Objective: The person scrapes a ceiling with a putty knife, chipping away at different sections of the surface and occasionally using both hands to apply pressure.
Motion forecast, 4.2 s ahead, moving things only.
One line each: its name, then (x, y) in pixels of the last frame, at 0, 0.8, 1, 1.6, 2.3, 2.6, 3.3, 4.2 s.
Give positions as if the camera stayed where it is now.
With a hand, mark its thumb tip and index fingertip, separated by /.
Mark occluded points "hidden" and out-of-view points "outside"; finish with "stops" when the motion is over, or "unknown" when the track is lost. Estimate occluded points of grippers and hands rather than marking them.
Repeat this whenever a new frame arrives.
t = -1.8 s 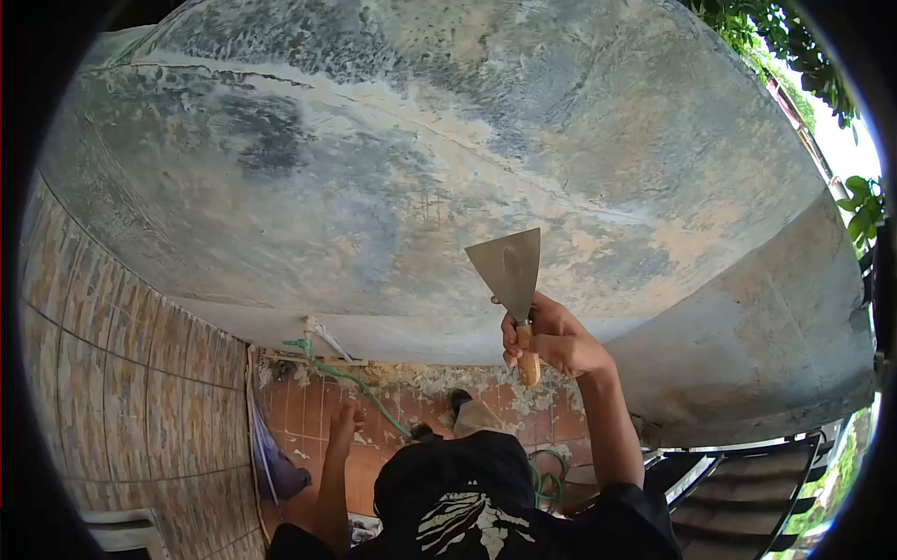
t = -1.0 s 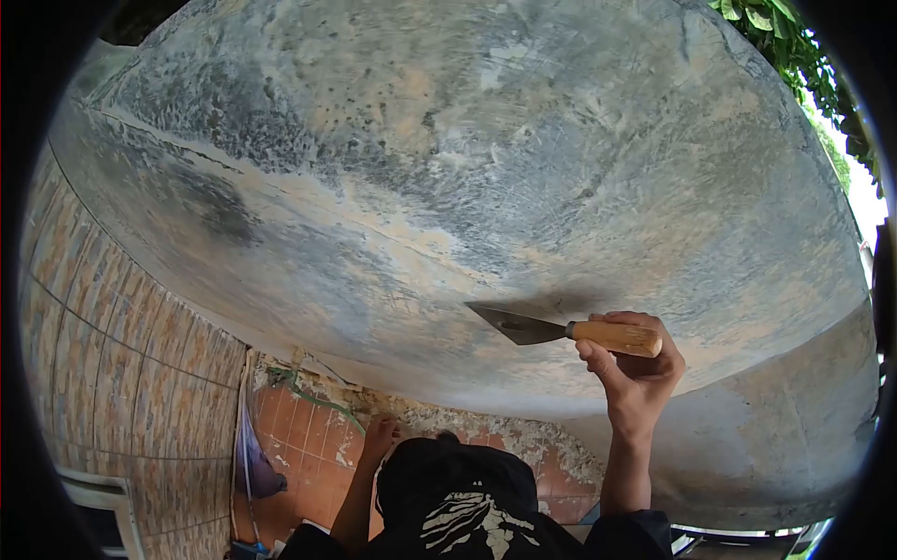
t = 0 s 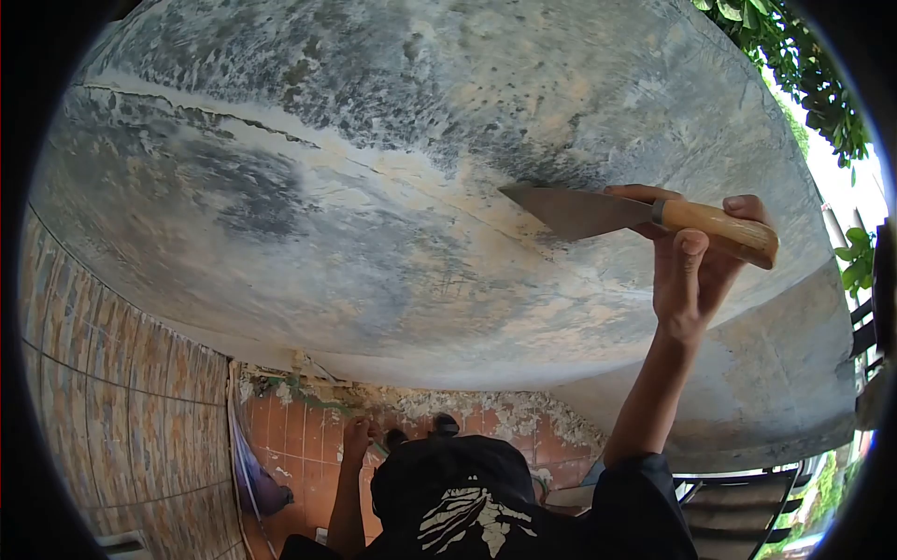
metal putty knife with wooden handle: (638, 213) (644, 225) (641, 231) (645, 245) (647, 244) (668, 221) (661, 187) (601, 184)
left hand: (365, 419)/(369, 421) (361, 435)/(364, 434) (361, 438)/(364, 436) (361, 440)/(364, 436) (366, 439)/(368, 436) (369, 443)/(369, 438) (366, 442)/(366, 437) (360, 434)/(363, 431)
right hand: (689, 231)/(729, 197) (695, 245)/(729, 212) (686, 244)/(727, 220) (692, 258)/(718, 232) (701, 251)/(731, 220) (695, 228)/(738, 189) (704, 197)/(723, 146) (684, 201)/(714, 155)

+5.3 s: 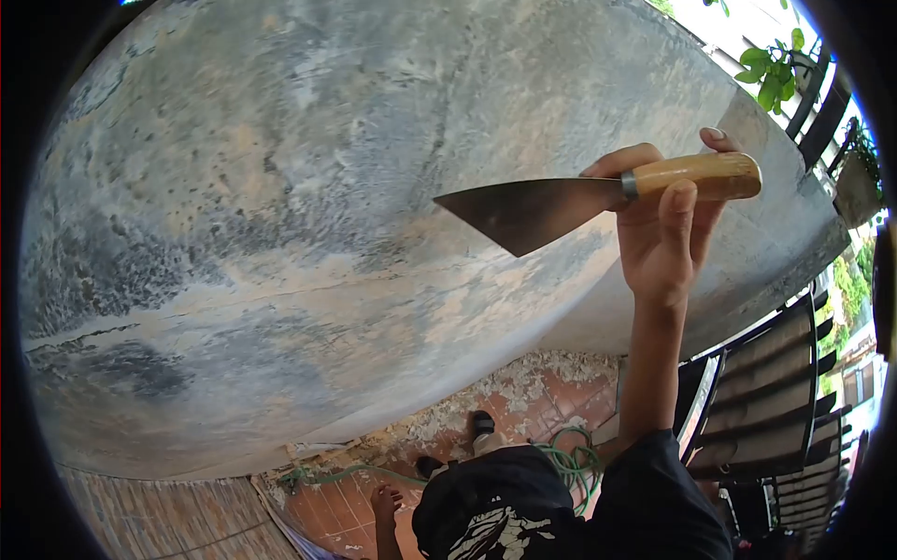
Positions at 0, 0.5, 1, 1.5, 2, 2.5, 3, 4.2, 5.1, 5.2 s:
metal putty knife with wooden handle: (600, 193) (692, 186) (669, 181) (673, 178) (677, 179) (669, 176) (675, 175) (639, 212) (638, 203) (640, 204)
left hand: (387, 486)/(390, 484) (429, 438)/(426, 438) (499, 414)/(499, 413) (499, 409)/(499, 407) (492, 417)/(492, 415) stops
right hand: (678, 183)/(701, 118) (728, 199)/(725, 174) (693, 185)/(692, 159) (688, 189)/(689, 163) (697, 184)/(683, 170) (676, 187)/(689, 169) (686, 179)/(699, 160) (654, 223)/(672, 222) (632, 206)/(639, 214) (633, 204)/(640, 214)

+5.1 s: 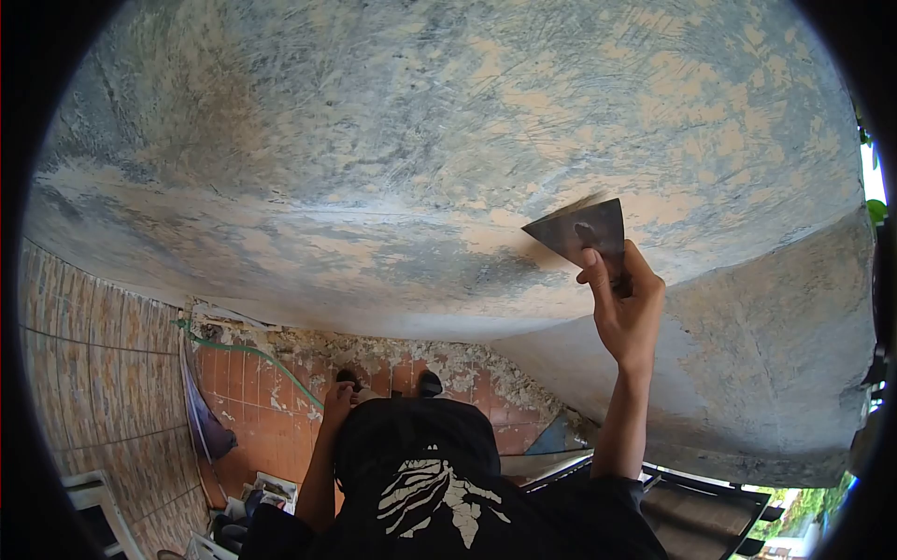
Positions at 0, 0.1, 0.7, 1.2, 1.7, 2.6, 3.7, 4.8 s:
metal putty knife with wooden handle: (603, 255) (605, 257) (606, 252) (599, 248) (562, 260) (526, 273) (508, 264) (494, 270)
left hand: (349, 387)/(353, 384) (348, 387)/(351, 384) (347, 385)/(349, 382) (353, 390)/(353, 385) (353, 392)/(353, 388) (350, 395)/(349, 390) (343, 383)/(345, 381) (487, 371)/(452, 294)
right hand: (585, 252)/(596, 273) (590, 251)/(599, 274) (589, 244)/(595, 248) (586, 241)/(591, 245) (550, 253)/(547, 252) (521, 262)/(512, 281) (498, 257)/(484, 272) (491, 260)/(480, 285)

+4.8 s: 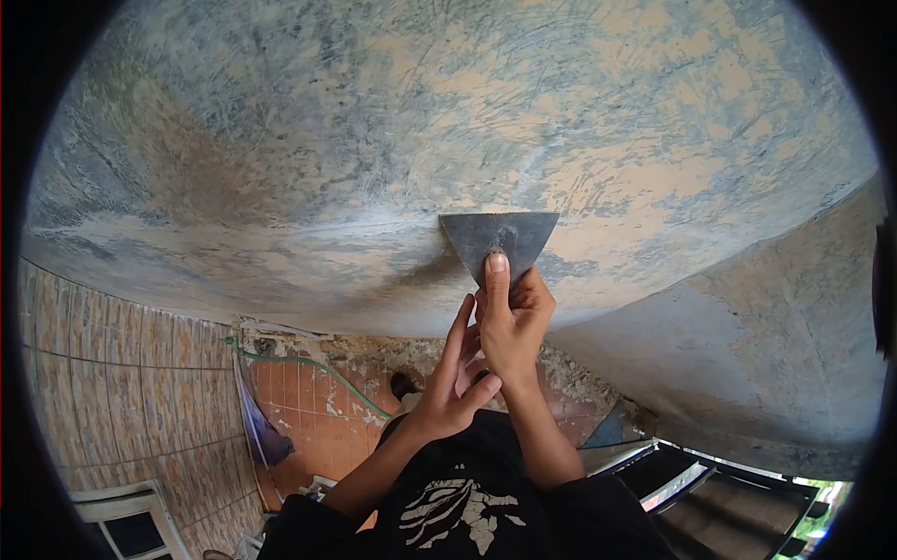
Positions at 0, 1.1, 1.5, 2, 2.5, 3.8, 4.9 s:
metal putty knife with wooden handle: (502, 267) (482, 261) (465, 259) (447, 264) (441, 267) stops
left hand: (502, 375)/(467, 296) (505, 386)/(463, 309) (489, 377)/(454, 311) (478, 382)/(440, 321) stops
right hand: (497, 258)/(489, 285) (480, 252)/(469, 274) (459, 254)/(452, 281) (442, 259)/(431, 270) (438, 263)/(431, 286) (440, 266)/(429, 278) (434, 265)/(421, 277)

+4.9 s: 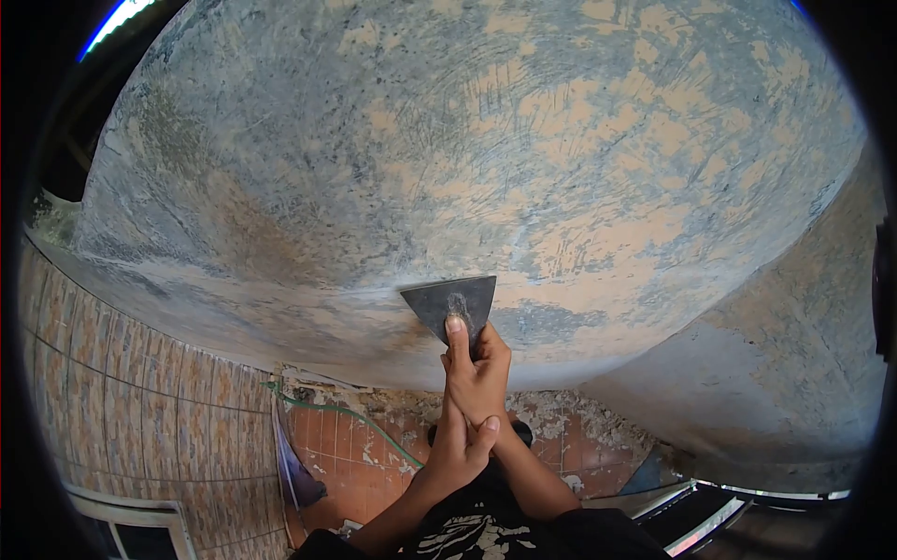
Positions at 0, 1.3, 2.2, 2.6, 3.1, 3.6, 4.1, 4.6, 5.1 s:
metal putty knife with wooden handle: (458, 322) (454, 323) (457, 319) (454, 322) (449, 318) (443, 317) (440, 316) (443, 316) (446, 320)
right hand: (453, 321)/(444, 331) (451, 314)/(443, 328) (452, 321)/(447, 340) (450, 314)/(442, 323) (444, 313)/(437, 330) (438, 314)/(431, 320) (435, 314)/(427, 322) (438, 315)/(431, 327) (445, 314)/(436, 336)

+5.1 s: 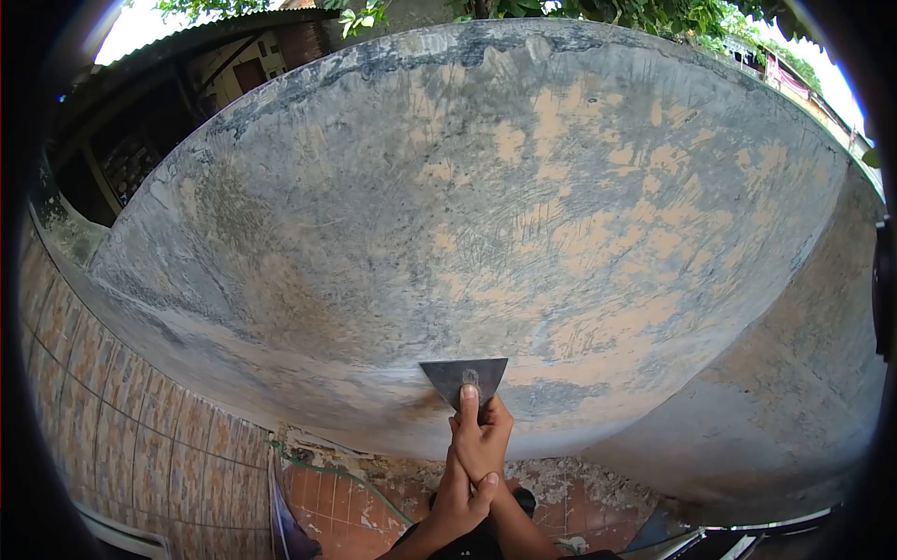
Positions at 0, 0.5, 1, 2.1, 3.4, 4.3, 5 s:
metal putty knife with wooden handle: (469, 396) (469, 397) (468, 395) (467, 386) (493, 395) stops
left hand: (495, 474)/(464, 429) (500, 474)/(461, 427) (495, 473)/(463, 429) (492, 475)/(466, 437) (519, 473)/(492, 432) stops
right hand: (468, 391)/(460, 411) (471, 388)/(461, 407) (466, 387)/(456, 399) (468, 384)/(462, 410) (494, 389)/(486, 408) stops

